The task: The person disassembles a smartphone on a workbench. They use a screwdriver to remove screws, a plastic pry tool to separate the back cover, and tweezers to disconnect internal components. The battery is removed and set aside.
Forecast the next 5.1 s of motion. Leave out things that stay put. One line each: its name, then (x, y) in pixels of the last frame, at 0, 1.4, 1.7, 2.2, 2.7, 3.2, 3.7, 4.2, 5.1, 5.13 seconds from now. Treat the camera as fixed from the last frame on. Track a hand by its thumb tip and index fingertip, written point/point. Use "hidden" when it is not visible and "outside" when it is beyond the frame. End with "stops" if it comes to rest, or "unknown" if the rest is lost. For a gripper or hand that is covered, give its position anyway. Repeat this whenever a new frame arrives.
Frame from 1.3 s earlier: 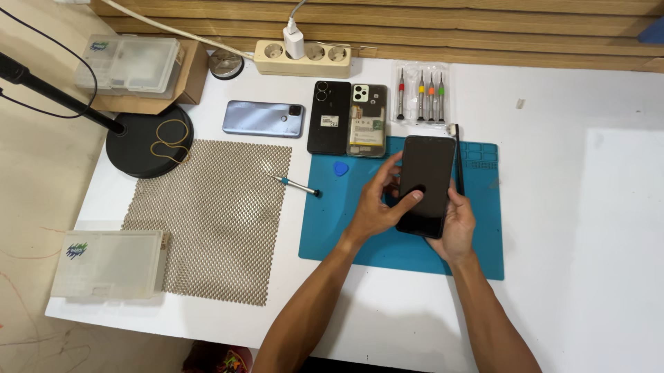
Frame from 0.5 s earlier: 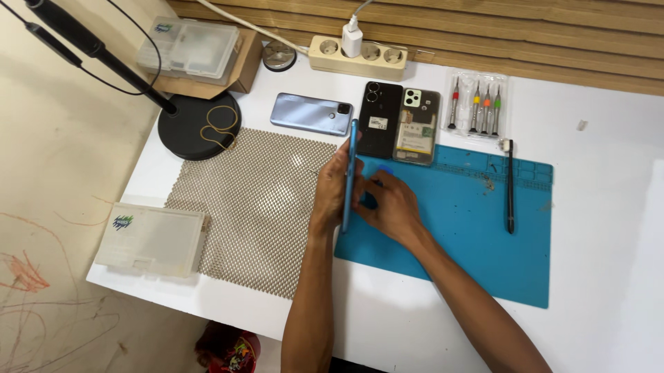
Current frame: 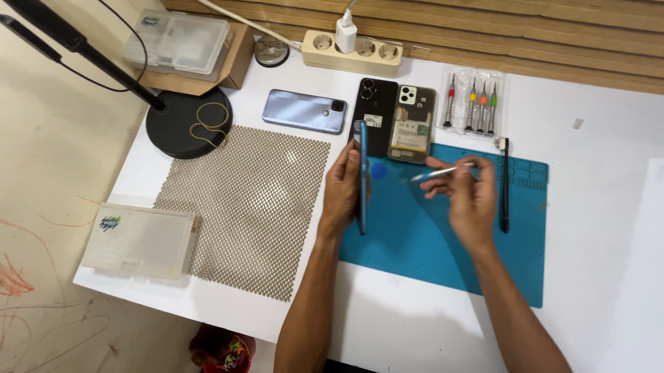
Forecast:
blue-edged smartphone with black screen: (362, 178) (404, 192) (406, 191) (406, 193) (404, 192) (407, 191) (409, 193) stops
silver screwdriver with blue band: (443, 172) (462, 209) (464, 210) (463, 214) (456, 219) (463, 220) (467, 212) stops
left hand: (355, 154)/(365, 137) (405, 173)/(403, 153) (409, 173)/(402, 151) (409, 174)/(402, 153) (408, 174)/(400, 153) (409, 174)/(405, 152) (412, 176)/(407, 152) (416, 178)/(404, 152) stops
right hand: (461, 166)/(455, 162) (438, 208)/(450, 198) (436, 206)/(449, 197) (435, 207)/(449, 201) (427, 210)/(442, 204) (432, 212)/(445, 209) (438, 207)/(455, 200) stops

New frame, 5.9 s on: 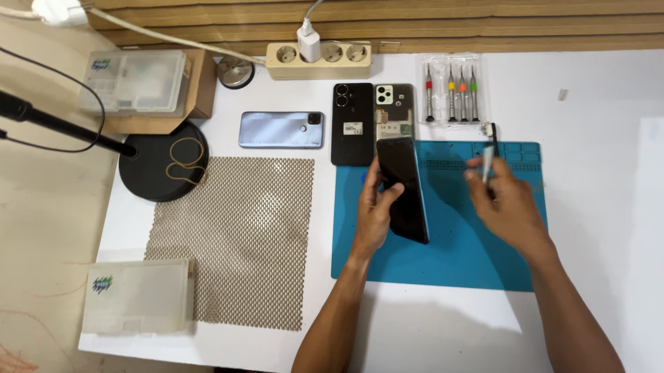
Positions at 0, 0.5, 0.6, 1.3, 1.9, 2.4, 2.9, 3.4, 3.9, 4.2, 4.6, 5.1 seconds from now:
blue-edged smartphone with black screen: (404, 191) (439, 196) (438, 197) (472, 211) (493, 204) (450, 206) (444, 205) (439, 204) (440, 209) (440, 209) (434, 208) (464, 211)
silver screwdriver with blue band: (488, 164) (467, 180) (463, 183) (436, 205) (439, 216) hidden hidden hidden hidden hidden hidden (427, 183)
silver screwdriver with yellow band: (451, 95) (451, 95) (451, 95) (451, 95) (451, 95) (451, 95) (451, 95) (448, 85) (428, 179) (409, 196) (398, 201) (421, 182)
left hand: (400, 187)/(386, 151) (429, 201)/(416, 163) (432, 202)/(418, 163) (419, 191)/(416, 175) (438, 221)/(440, 218) (450, 199)/(446, 193) (440, 195)/(426, 203) (429, 197)/(410, 190) (414, 177)/(415, 169) (407, 178)/(412, 176) (394, 176)/(408, 172) (433, 175)/(437, 166)
right hand: (471, 179)/(474, 169) (465, 206)/(471, 185) (467, 195)/(471, 182) (485, 185)/(472, 166) (506, 176)/(489, 160) (452, 189)/(464, 164) (462, 115)/(464, 113) (442, 95)/(453, 97) (434, 186)/(430, 186) (432, 192)/(438, 184) (428, 197)/(442, 184) (473, 171)/(460, 178)

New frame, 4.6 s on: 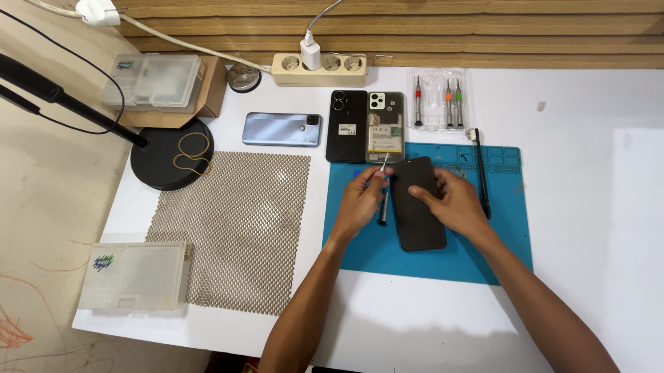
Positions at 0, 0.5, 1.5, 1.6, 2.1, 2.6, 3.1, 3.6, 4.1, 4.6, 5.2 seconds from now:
blue-edged smartphone with black screen: (418, 204) (444, 204) (447, 206) (446, 206) (444, 208) (444, 211) (445, 213) (445, 215) (441, 216) (440, 216) (446, 214)
silver screwdriver with yellow band: (384, 194) (403, 173) (426, 180) (425, 180) (422, 181) (417, 183) (413, 184) (412, 188) (418, 189) (411, 183) (403, 175)
left hand: (381, 171)/(394, 169) (413, 167)/(418, 161) (438, 181)/(443, 175) (438, 181)/(441, 174) (428, 181)/(430, 178) (429, 182)/(429, 178) (437, 186)/(436, 185) (433, 189)/(425, 194) (450, 195)/(415, 207) (445, 188)/(412, 209) (425, 182)/(411, 186)
right hand: (412, 194)/(427, 184) (452, 168)/(441, 175) (461, 168)/(445, 179) (461, 169)/(446, 179) (451, 176)/(444, 177) (447, 178)/(441, 179) (457, 182)/(447, 179) (453, 181)/(440, 178) (446, 183)/(432, 181) (443, 184)/(431, 180) (451, 179)/(442, 176)

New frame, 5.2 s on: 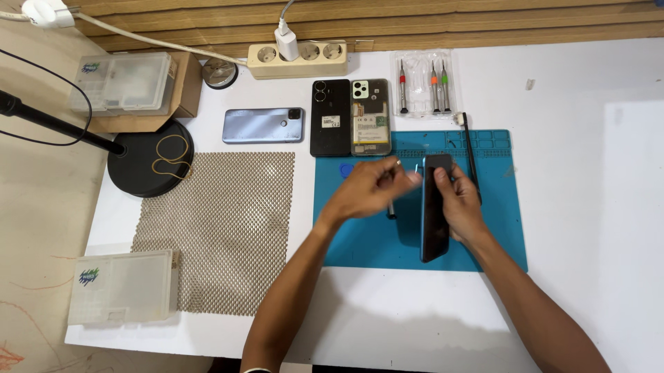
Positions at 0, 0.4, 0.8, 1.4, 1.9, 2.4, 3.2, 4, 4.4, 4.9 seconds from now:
blue-edged smartphone with black screen: (436, 208) (442, 201) (440, 203) (436, 203) (477, 190) (485, 194) (497, 196) (510, 193) (500, 197) (502, 198)
silver screwdriver with yellow band: (386, 175) (368, 207) (390, 218) stops
small black SIM tray: (419, 168) (419, 168) (419, 168) (409, 169) (404, 163) hidden hidden hidden hidden hidden
left hand: (411, 178)/(397, 183) (380, 187)/(368, 185) (391, 159)/(388, 156) (413, 170)/(411, 166) (401, 165)/(401, 156) (421, 167)/(418, 164) (447, 157)/(448, 157) (431, 182)/(431, 185) (448, 161)/(447, 163) (430, 220)/(426, 217)
right hand: (439, 172)/(429, 169) (444, 167)/(439, 165) (439, 169)/(438, 169) (433, 172)/(436, 168) (483, 157)/(487, 161) (497, 160)/(494, 163) (509, 160)/(505, 164) (524, 157)/(512, 162) (511, 160)/(502, 163) (510, 162)/(499, 165)

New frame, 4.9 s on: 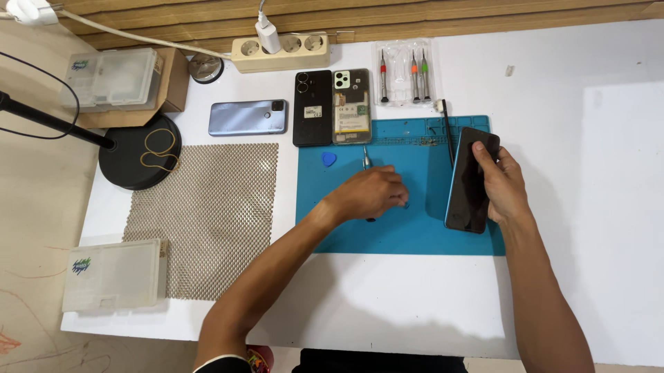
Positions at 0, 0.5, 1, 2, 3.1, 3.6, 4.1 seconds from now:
left hand: (402, 204)/(399, 202) (415, 150)/(414, 149) (419, 149)/(420, 148) (403, 132)/(414, 130) (404, 131)/(410, 128) (395, 143)/(399, 138) (385, 139)/(385, 140)

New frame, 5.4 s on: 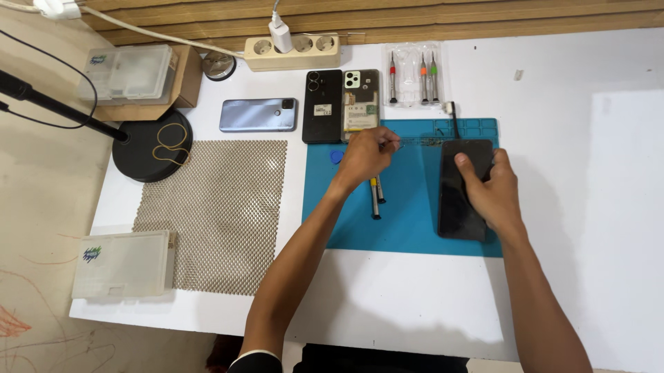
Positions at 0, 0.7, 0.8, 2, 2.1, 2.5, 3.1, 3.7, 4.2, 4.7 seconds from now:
blue-edged smartphone with black screen: (465, 191) (435, 200) (439, 196) (438, 193) (437, 193) (437, 193) (439, 192) (439, 190) (437, 175) (434, 185)
silver screwdriver with blue band: (380, 190) (380, 190) (380, 190) (380, 190) (380, 190) (380, 190) (374, 166) (334, 162) (314, 186) (314, 186)
blue plastic pry pick: (336, 156) (336, 156) (336, 156) (337, 154) (337, 155) (336, 159) hidden hidden hidden (405, 142)
left hand: (394, 144)/(396, 141) (381, 143)/(386, 143) (394, 156)/(395, 154) (337, 161)/(325, 148) (336, 162)/(327, 150) (337, 165)/(333, 153) (399, 182)/(373, 177) (331, 182)/(329, 179) (367, 150)/(368, 164) (402, 145)/(412, 133)
right hand: (460, 157)/(473, 157) (431, 164)/(438, 160) (442, 160)/(440, 158) (444, 158)/(448, 159) (445, 158)/(448, 157) (445, 159)/(447, 159) (450, 158)/(450, 156) (449, 156)/(452, 156) (452, 146)/(455, 146) (459, 162)/(444, 150)

